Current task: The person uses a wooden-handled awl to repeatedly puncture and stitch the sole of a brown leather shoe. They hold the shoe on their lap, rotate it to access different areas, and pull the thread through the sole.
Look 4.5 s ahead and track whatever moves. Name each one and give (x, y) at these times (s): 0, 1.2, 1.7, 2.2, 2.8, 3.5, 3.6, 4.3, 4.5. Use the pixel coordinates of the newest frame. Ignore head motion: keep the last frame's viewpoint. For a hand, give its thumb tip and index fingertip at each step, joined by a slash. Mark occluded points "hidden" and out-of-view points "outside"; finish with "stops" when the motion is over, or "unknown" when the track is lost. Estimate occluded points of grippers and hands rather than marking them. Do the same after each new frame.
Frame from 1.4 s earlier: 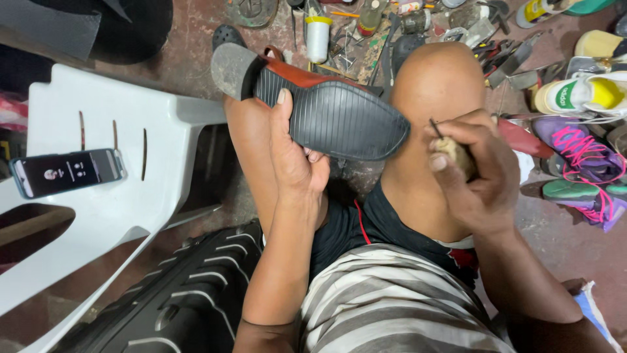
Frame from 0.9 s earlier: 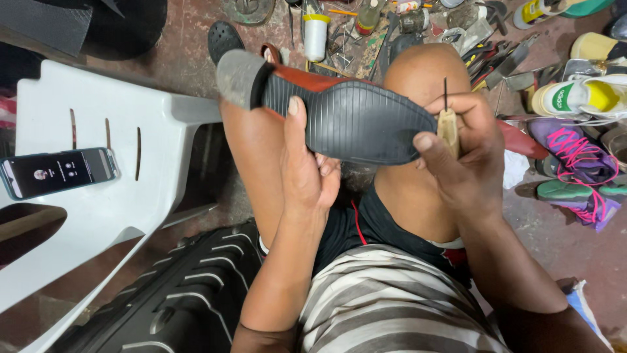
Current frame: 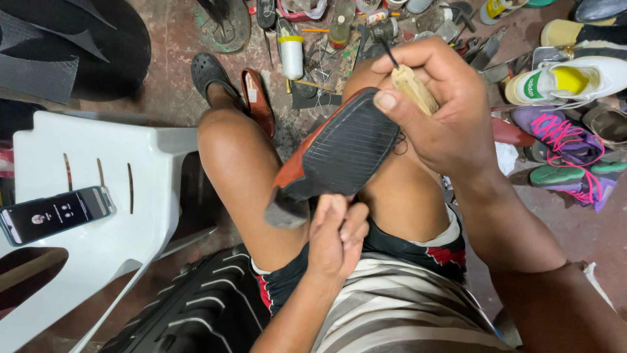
brown leather heeled shoe with black sole: (331, 157) (338, 184) (342, 196) (335, 193) (339, 191) (337, 192) stops
wooden-handled awl: (409, 84) (401, 187) (392, 171) (399, 206) (395, 210) hidden hidden hidden hidden
left hand: (345, 204)/(357, 188) (341, 178)/(339, 165) (345, 193)/(344, 174) (334, 188)/(334, 177) (340, 188)/(338, 178) (344, 193)/(335, 179) stops
right hand: (385, 98)/(390, 72) (394, 193)/(400, 168) (371, 175)/(384, 148) (387, 210)/(389, 185) (387, 213)/(382, 185) (388, 206)/(386, 178) (386, 204)/(384, 176) (382, 191)/(377, 163) (380, 189)/(376, 161)

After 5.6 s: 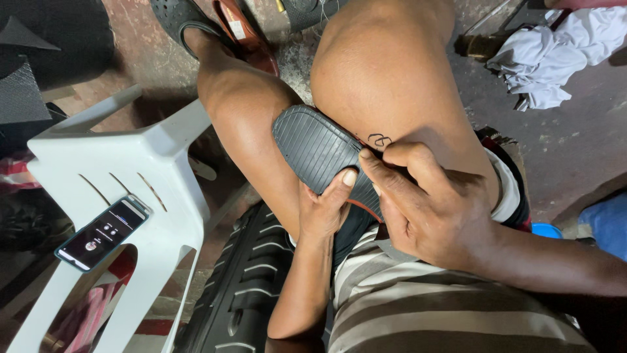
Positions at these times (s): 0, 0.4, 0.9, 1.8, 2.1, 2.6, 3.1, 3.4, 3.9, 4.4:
brown leather heeled shoe with black sole: (338, 169) (336, 166) (352, 184) (349, 176) (344, 171) (336, 163) (334, 201) (316, 203) (314, 199) (289, 177)
wooden-handled awl: hidden hidden (437, 185) hidden hidden hidden (422, 174) (389, 200) (356, 207) (448, 183)
left hand: (353, 174)/(342, 148) (354, 174)/(345, 147) (352, 189)/(343, 155) (353, 176)/(346, 152) (351, 177)/(343, 151) (349, 177)/(343, 147) (339, 216)/(329, 168) (336, 220)/(326, 177) (340, 212)/(322, 178) (246, 205)/(255, 166)
right hand: (382, 183)/(366, 154) (372, 178)/(352, 147) (425, 186)/(413, 146) (403, 219)/(391, 187) (392, 202)/(373, 172) (363, 184)/(347, 147) (399, 184)/(392, 155) (365, 204)/(363, 178) (334, 211)/(323, 185) (400, 217)/(428, 160)

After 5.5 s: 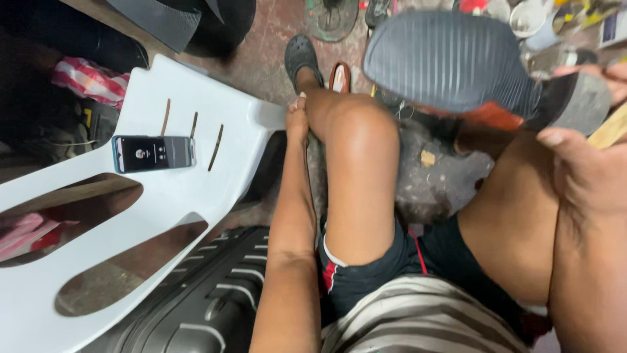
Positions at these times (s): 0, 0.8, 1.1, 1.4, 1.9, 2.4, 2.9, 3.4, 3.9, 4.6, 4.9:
brown leather heeled shoe with black sole: (485, 74) (476, 123) (460, 147) (456, 172) (493, 189) (436, 131) (424, 141) (420, 138) (411, 145) stops
wooden-handled awl: (609, 127) (603, 133) (600, 136) (592, 158) outside (519, 223) (465, 220) (474, 224) (484, 229) hidden hidden
left hand: (304, 87)/(312, 98) (324, 79)/(321, 94) (329, 73)/(336, 91) (403, 107)/(427, 139) (497, 157)/(529, 141) (411, 106)/(442, 88) (397, 114)/(423, 98) (395, 118)/(421, 99) (377, 126)/(404, 108) (374, 122)/(402, 108) (375, 121)/(401, 111)
right hand: (545, 139)/(597, 93) (536, 160)/(556, 106) (526, 173)/(572, 105) (518, 197)/(556, 131) (565, 192)/(604, 130) (499, 217)/(512, 191) (455, 224)/(459, 205) (445, 221)/(447, 201) (463, 221)/(468, 203) (436, 222)/(434, 198) (435, 219)/(431, 196)

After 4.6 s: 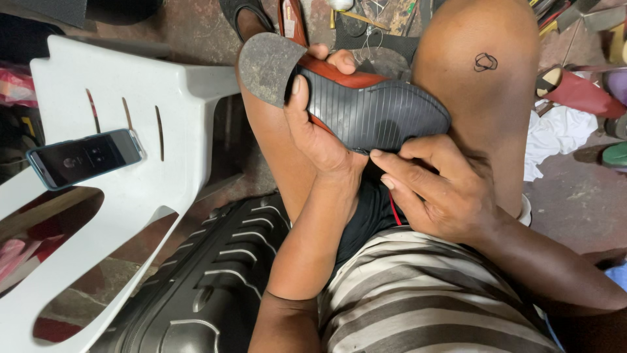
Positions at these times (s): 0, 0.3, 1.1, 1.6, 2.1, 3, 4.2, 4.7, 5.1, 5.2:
brown leather heeled shoe with black sole: (343, 100) (342, 98) (349, 94) (350, 93) (351, 90) (350, 83) (331, 71) (319, 71) (322, 86) (326, 91)
wooden-handled awl: hidden hidden hidden hidden hidden (405, 167) (460, 111) (433, 155) (403, 189) (406, 193)
left hand: (296, 82)/(325, 58) (295, 80)/(325, 62) (301, 74)/(331, 60) (302, 73)/(332, 60) (303, 72)/(331, 55) (308, 72)/(336, 53) (366, 46)/(344, 46) (318, 63)/(336, 39) (293, 85)/(314, 59) (293, 88)/(312, 60)
right hand: (388, 181)/(377, 157) (385, 178)/(373, 155) (375, 166)/(369, 147) (373, 162)/(366, 145) (372, 161)/(367, 141) (377, 156)/(371, 134) (462, 93)/(434, 88) (410, 149)/(394, 127) (380, 168)/(368, 147) (380, 170)/(367, 147)

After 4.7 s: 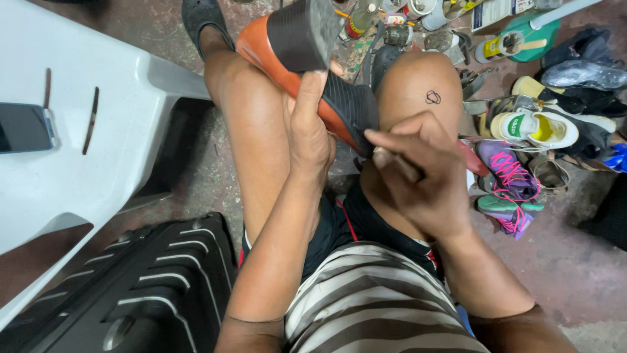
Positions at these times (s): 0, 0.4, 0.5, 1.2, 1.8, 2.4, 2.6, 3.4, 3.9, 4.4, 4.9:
brown leather heeled shoe with black sole: (312, 76) (314, 89) (318, 94) (303, 102) (311, 92) (311, 92) (312, 91) stops
wooden-handled awl: (404, 165) (375, 193) (377, 197) (375, 193) (374, 190) (369, 185) (369, 185) (367, 182) (374, 168) (367, 181) (376, 159)
left hand: (314, 68)/(330, 54) (288, 81)/(310, 63) (289, 83)/(310, 64) (266, 111)/(300, 69) (290, 80)/(309, 69) (287, 79)/(308, 74) (287, 80)/(308, 72) (290, 79)/(314, 75) (287, 74)/(313, 66) (288, 82)/(319, 77) (290, 79)/(321, 67)
right hand: (382, 159)/(374, 136) (354, 174)/(351, 150) (353, 176)/(349, 150) (336, 186)/(332, 167) (353, 167)/(347, 146) (350, 162)/(343, 141) (349, 161)/(343, 140) (347, 157)/(343, 134) (350, 154)/(344, 132) (346, 155)/(342, 135) (355, 152)/(345, 136)

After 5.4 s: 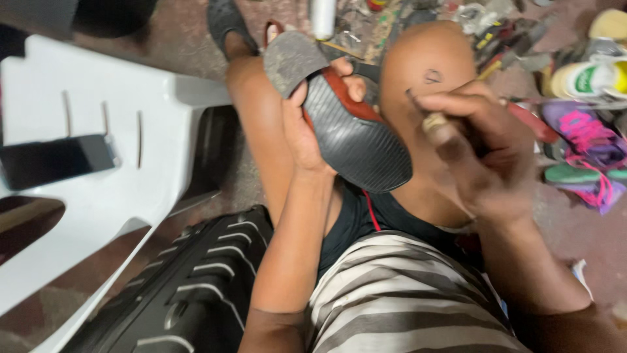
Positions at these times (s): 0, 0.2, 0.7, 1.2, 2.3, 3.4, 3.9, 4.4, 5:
brown leather heeled shoe with black sole: (338, 116) (352, 119) (338, 131) (328, 147) (368, 129) (359, 121) (353, 118) (352, 117) (364, 121)
wooden-handled awl: (433, 124) (437, 159) (438, 194) (423, 211) (463, 161) (447, 164) (442, 176) (425, 172) (424, 160)
left hand: (297, 81)/(344, 70) (340, 96)/(359, 74) (321, 150)/(367, 107) (280, 118)/(341, 115) (371, 105)/(400, 104) (357, 91)/(379, 94) (354, 99)/(364, 86) (355, 119)/(361, 89) (366, 112)/(377, 88)
right hand: (434, 127)/(428, 104) (419, 157)/(417, 130) (405, 204)/(424, 175) (389, 228)/(402, 194) (462, 166)/(454, 156) (432, 167)/(434, 143) (426, 173)/(421, 153) (392, 174)/(396, 149) (399, 169)/(407, 151)

